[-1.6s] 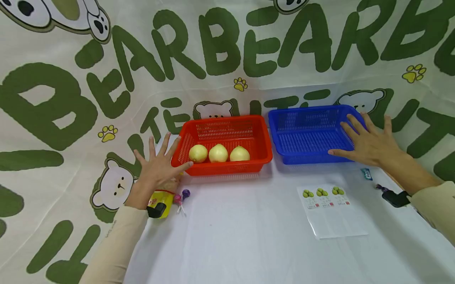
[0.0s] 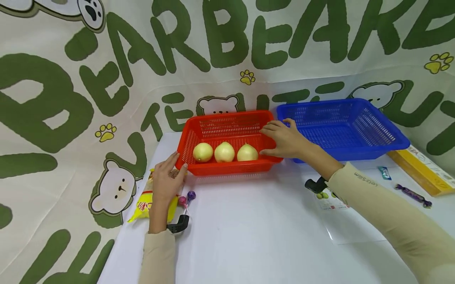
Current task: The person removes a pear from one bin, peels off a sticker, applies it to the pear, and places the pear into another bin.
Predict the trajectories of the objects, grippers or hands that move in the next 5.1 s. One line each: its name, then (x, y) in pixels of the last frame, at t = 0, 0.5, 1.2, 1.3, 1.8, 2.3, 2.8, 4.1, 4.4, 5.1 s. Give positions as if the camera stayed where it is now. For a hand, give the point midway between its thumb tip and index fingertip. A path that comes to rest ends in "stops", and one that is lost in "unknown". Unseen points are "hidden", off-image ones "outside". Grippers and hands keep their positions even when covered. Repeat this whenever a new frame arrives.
pale yellow pear: (247, 154) (245, 153) (247, 148) (249, 145) (274, 150) (284, 187) (281, 193) stops
white sticker with pear picture: (325, 200) (325, 200) (325, 200) (325, 200) (325, 200) (325, 200) (325, 200) (325, 200) (323, 195) (321, 171)
left hand: (176, 158) (176, 158) (177, 158) (176, 158) (176, 158) (176, 158) (176, 157) (326, 223) (326, 222) (326, 202)
right hand: (257, 143) (243, 153) (243, 148) (245, 145) (270, 152) (280, 189) (278, 196) (330, 205) (327, 204) (336, 178)

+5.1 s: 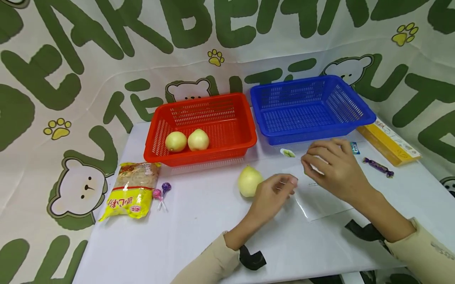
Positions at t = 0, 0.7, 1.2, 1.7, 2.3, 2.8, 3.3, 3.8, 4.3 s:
white sticker with pear picture: (290, 155) (264, 169) (254, 170) (251, 174) (250, 175) (250, 176) (252, 180) stops
left hand: (295, 186) (257, 175) (243, 172) (240, 178) (245, 171) (245, 174) (248, 176) (247, 174) (247, 172)
right hand: (302, 161) (268, 171) (256, 172) (252, 177) (249, 171) stops

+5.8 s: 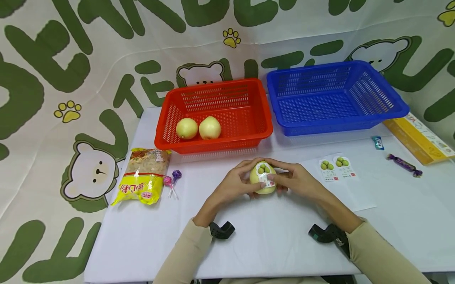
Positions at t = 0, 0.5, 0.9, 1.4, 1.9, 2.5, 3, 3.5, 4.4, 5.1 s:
pale yellow pear: (263, 179) (263, 178) (262, 178) (264, 176) (276, 140) (300, 71) (299, 85) (297, 97) (287, 100) (287, 100)
white sticker with pear picture: (264, 174) (264, 175) (264, 174) (266, 172) (276, 134) (296, 63) (299, 78) (300, 92) (290, 93) (290, 93)
left hand: (262, 173) (261, 177) (261, 178) (262, 176) (273, 139) (296, 67) (296, 80) (293, 94) (265, 88) (174, 123)
right hand: (263, 170) (264, 175) (272, 172) (358, 112) (399, 108) (396, 111) (393, 112) (393, 112) (394, 110) (399, 110)

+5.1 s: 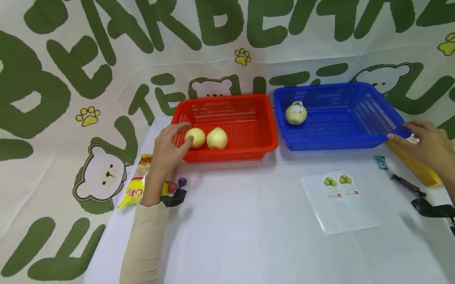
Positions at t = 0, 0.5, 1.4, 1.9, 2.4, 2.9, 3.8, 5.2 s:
pale yellow pear: (217, 139) (217, 139) (217, 139) (217, 139) (217, 139) (214, 139) (240, 134) (259, 190)
left hand: (186, 131) (165, 144) (164, 145) (164, 145) (164, 146) (165, 145) (164, 145) (171, 144)
right hand: (402, 129) (402, 128) (264, 121) (226, 119) (212, 138) (211, 139) (235, 135) (274, 190)

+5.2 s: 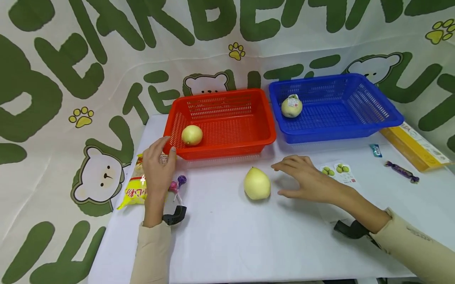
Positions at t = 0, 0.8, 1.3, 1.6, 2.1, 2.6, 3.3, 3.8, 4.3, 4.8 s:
white sticker with pear picture: (329, 174) (329, 174) (329, 174) (335, 173) (334, 167) (302, 169) (259, 172) (259, 176) stops
left hand: (168, 142) (314, 187) (323, 191) (323, 191) (317, 172) (290, 174) (249, 175) (250, 173) (254, 176) (255, 179)
right hand: (273, 183) (333, 182) (337, 185) (338, 177) (337, 170) (304, 167) (262, 175) (260, 174) (260, 175) (261, 178)

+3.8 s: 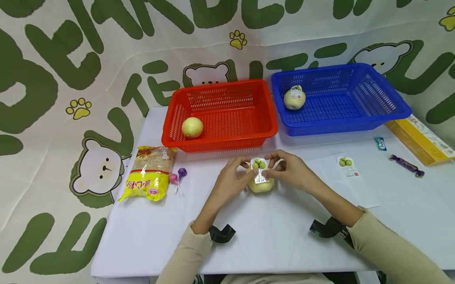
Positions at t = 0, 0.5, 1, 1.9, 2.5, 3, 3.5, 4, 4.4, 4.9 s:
pale yellow pear: (260, 180) (261, 180) (262, 179) (263, 180) (263, 180) (263, 180) (263, 180) (264, 182) (261, 196) (259, 193)
white sticker with pear picture: (260, 170) (262, 172) (263, 172) (265, 176) (265, 178) (265, 179) (265, 181) (266, 181) (261, 193) (259, 186)
left hand: (251, 168) (255, 170) (257, 173) (258, 175) (260, 169) (259, 169) (258, 169) (258, 168) (257, 168) (256, 193)
right hand: (261, 169) (261, 169) (262, 172) (262, 176) (262, 171) (262, 170) (261, 170) (261, 169) (259, 173) (300, 154)

